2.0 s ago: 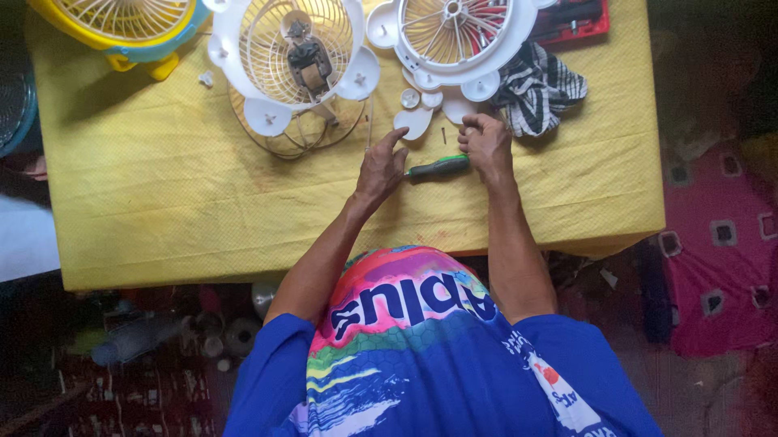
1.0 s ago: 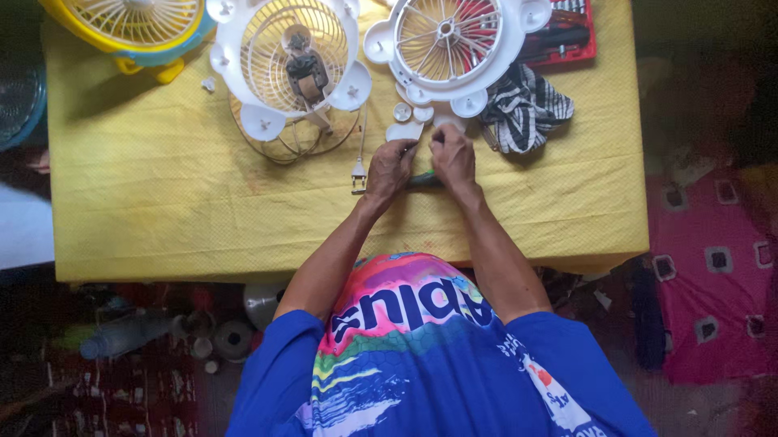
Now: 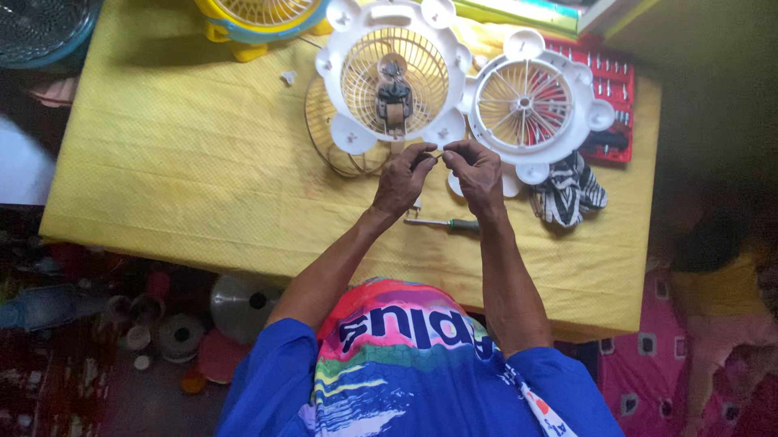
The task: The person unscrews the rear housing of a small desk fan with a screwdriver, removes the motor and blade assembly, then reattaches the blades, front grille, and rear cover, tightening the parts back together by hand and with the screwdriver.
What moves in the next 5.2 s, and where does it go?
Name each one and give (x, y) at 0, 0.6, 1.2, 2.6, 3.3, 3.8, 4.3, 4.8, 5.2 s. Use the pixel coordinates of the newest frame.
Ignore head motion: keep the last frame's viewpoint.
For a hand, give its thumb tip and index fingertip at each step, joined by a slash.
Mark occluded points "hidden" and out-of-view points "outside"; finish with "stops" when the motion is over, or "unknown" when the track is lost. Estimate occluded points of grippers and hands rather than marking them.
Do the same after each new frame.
green and black handled screwdriver: (450, 225) (450, 225) (450, 225) (466, 224) (468, 216) (465, 133) (456, 52) (452, 59) (451, 61)
left hand: (432, 160)/(432, 146) (370, 85)/(369, 61) (355, 49)/(365, 62) (469, 224)/(473, 209) (463, 234)/(473, 220) (454, 178)/(455, 154) (449, 82)/(449, 58) (445, 84)/(447, 64) (442, 85)/(444, 64)
right hand: (447, 153)/(444, 150) (404, 95)/(405, 87) (390, 93)/(390, 90) (502, 195)/(502, 188) (524, 203)/(533, 193) (491, 148)/(515, 108) (457, 67)/(470, 23) (450, 69)/(459, 32) (448, 67)/(457, 31)

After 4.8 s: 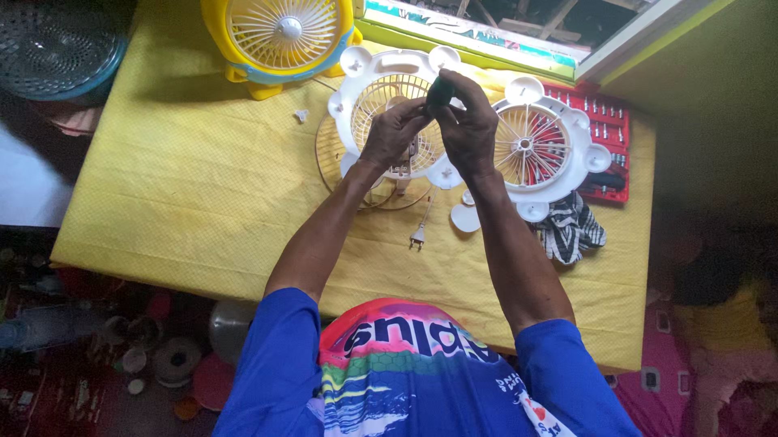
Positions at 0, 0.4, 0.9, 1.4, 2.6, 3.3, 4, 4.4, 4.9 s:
left hand: (430, 118)/(432, 101) (427, 118)/(429, 101) (432, 118)/(429, 92) (435, 123)/(430, 87) (436, 122)/(430, 103) (438, 119)/(424, 79) (440, 126)/(421, 76) (435, 125)/(418, 73) (438, 131)/(421, 76)
right hand: (433, 105)/(441, 74) (432, 104)/(439, 73) (425, 103)/(438, 69) (427, 104)/(433, 75) (426, 108)/(441, 83) (425, 109)/(442, 85) (416, 115)/(442, 92) (435, 110)/(429, 80) (419, 114)/(449, 94)

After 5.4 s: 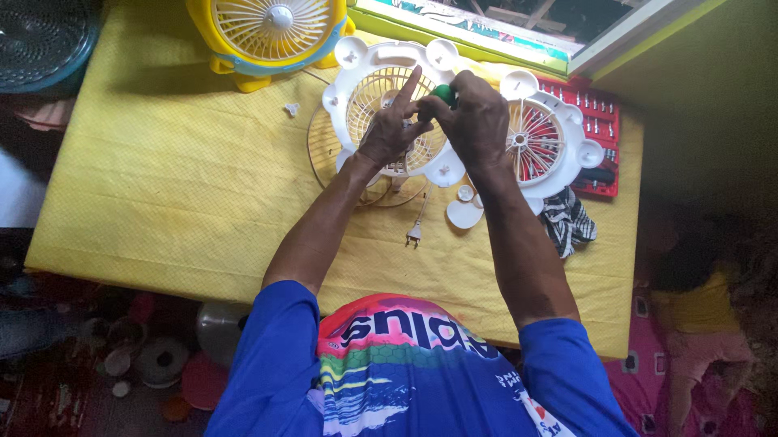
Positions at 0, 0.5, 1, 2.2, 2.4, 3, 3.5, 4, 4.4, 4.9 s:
left hand: (433, 127)/(412, 68) (427, 123)/(412, 68) (434, 125)/(412, 67) (432, 126)/(409, 68) (431, 123)/(411, 69) (430, 127)/(420, 71) (433, 126)/(425, 74) (430, 129)/(422, 76) (429, 127)/(420, 79) (426, 129)/(427, 102)
right hand: (418, 102)/(454, 100) (431, 102)/(426, 77) (416, 104)/(449, 94) (423, 92)/(451, 95) (414, 101)/(444, 96) (433, 105)/(433, 80) (419, 109)/(451, 99) (427, 106)/(449, 93) (418, 111)/(442, 87) (430, 105)/(428, 80)

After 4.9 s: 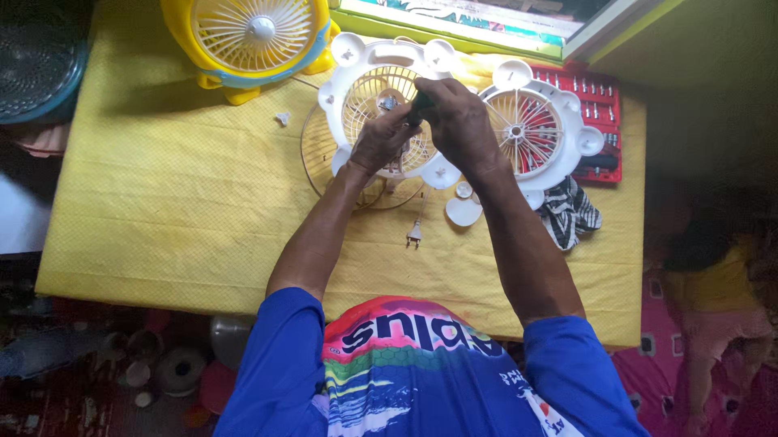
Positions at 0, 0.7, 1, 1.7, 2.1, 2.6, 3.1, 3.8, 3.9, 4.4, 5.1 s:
green and black handled screwdriver: (421, 107) (421, 99) (421, 105) (428, 100) (427, 106) (419, 111) (431, 105) (424, 102) (426, 99) (433, 97) (392, 98)
left hand: (422, 129)/(421, 101) (418, 127)/(420, 108) (418, 128)/(416, 106) (417, 133)/(420, 115) (417, 128)/(418, 121) (416, 131)/(416, 123) (417, 133)/(416, 128) (414, 131)/(416, 121) (414, 131)/(414, 123) (376, 110)/(386, 94) (374, 127)/(360, 98)
right hand: (421, 106)/(418, 81) (406, 109)/(425, 74) (420, 102)/(418, 84) (408, 97)/(441, 99) (412, 117)/(434, 98) (420, 109)/(417, 86) (405, 103)/(446, 100) (419, 105)/(426, 79) (413, 107)/(431, 79) (421, 107)/(431, 66) (388, 107)/(389, 64)

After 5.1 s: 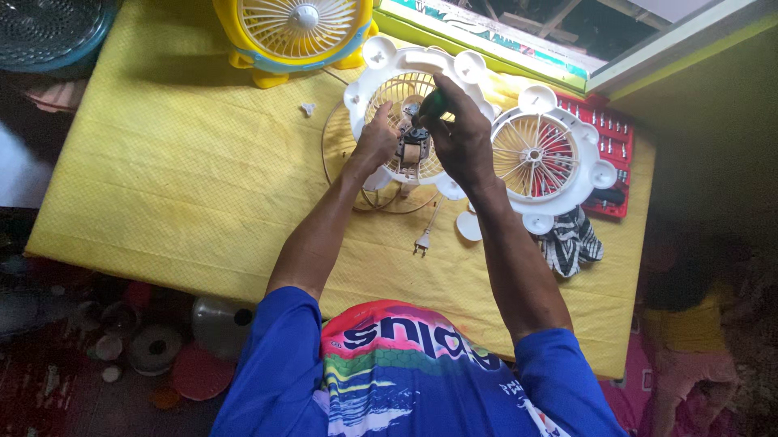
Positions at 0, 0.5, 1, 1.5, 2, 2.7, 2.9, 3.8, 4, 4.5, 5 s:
green and black handled screwdriver: (432, 108) (429, 107) (424, 109) (425, 100) (426, 103) (420, 109) (429, 109) (416, 108) (418, 97) (401, 98) (411, 99)
left hand: (397, 130)/(388, 99) (398, 130)/(389, 101) (400, 131)/(395, 103) (407, 134)/(411, 130) (417, 127)/(420, 122) (413, 130)/(418, 121) (416, 133)/(418, 123) (412, 127)/(414, 117) (413, 128)/(415, 115) (398, 130)/(397, 131) (406, 131)/(405, 132)
right hand: (425, 116)/(435, 75) (422, 117)/(430, 72) (416, 118)/(426, 83) (415, 107)/(426, 67) (416, 106)/(426, 66) (415, 111)/(418, 77) (418, 113)/(432, 85) (424, 115)/(426, 82) (413, 112)/(431, 80) (410, 114)/(427, 91) (406, 118)/(423, 86)

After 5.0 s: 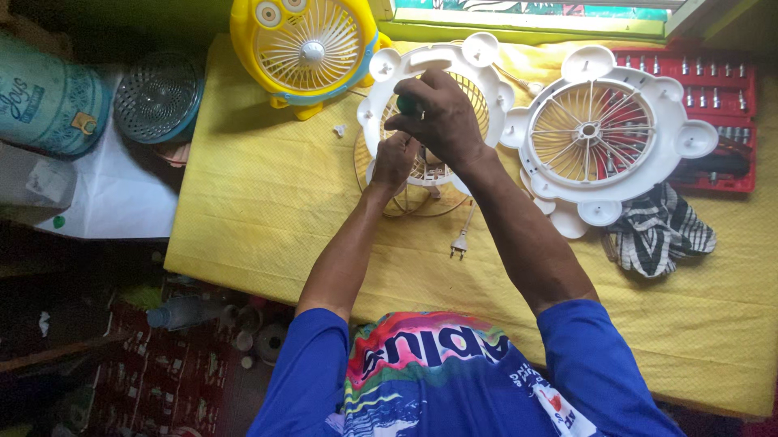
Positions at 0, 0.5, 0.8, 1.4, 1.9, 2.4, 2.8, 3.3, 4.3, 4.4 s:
right hand: (392, 125)/(400, 91) (394, 122)/(402, 87) (397, 117)/(384, 87) (393, 116)/(396, 86) (394, 119)/(390, 90) (393, 112)/(383, 88) (394, 127)/(379, 95) (398, 125)/(387, 92) (393, 126)/(398, 92) (398, 132)/(384, 100)

